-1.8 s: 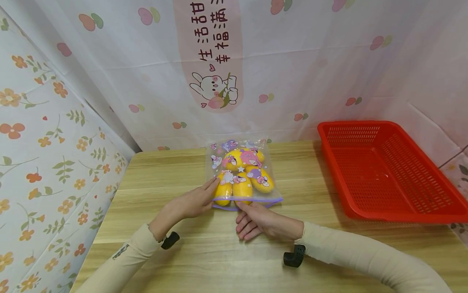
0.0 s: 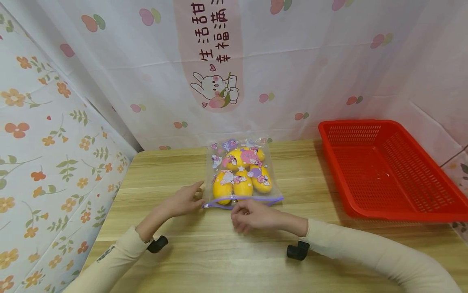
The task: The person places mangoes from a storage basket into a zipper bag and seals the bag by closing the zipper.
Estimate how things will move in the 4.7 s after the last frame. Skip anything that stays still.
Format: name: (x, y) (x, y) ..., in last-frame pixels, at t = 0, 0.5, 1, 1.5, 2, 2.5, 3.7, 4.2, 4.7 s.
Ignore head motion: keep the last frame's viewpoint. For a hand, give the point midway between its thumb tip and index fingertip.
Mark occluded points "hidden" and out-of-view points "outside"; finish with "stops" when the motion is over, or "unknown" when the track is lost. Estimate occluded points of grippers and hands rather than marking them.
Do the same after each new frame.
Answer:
left hand: (207, 192) (205, 197) (206, 203) stops
right hand: (235, 220) (238, 210) (232, 201) (224, 206) (218, 207) (211, 205) (209, 201) stops

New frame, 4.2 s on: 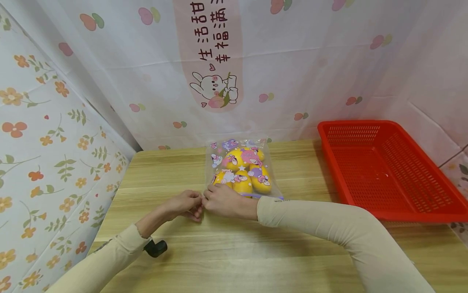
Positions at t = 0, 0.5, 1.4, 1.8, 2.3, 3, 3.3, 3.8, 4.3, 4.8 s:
right hand: (208, 201) (209, 201) (212, 202) (215, 203) (216, 202) (221, 200) (224, 199) (227, 200) (230, 199) (232, 199)

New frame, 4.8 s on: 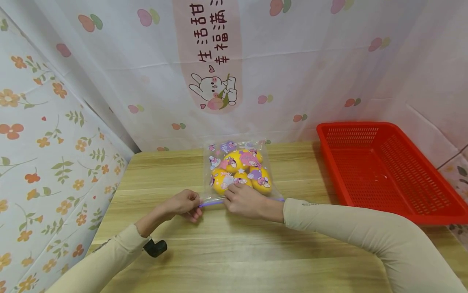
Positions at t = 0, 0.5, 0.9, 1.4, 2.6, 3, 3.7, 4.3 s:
right hand: (231, 201) (234, 200) (235, 200) (236, 200) (240, 201) (241, 200) (243, 200) (245, 200)

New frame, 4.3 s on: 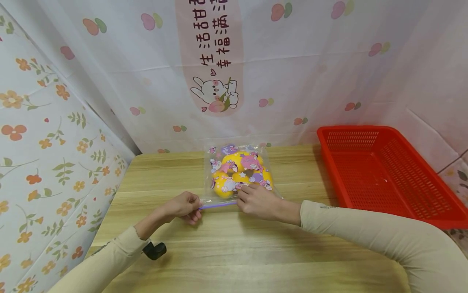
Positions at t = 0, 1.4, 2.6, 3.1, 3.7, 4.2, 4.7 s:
right hand: (245, 202) (250, 202) (254, 202) (255, 202) (258, 202) (261, 200) (262, 201)

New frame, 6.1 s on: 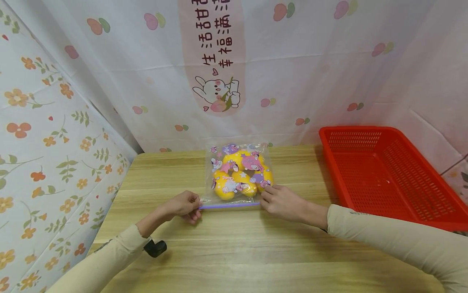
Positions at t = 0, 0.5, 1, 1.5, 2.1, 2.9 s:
right hand: (268, 202) (271, 202) (274, 202) (276, 201) (279, 201) (285, 200)

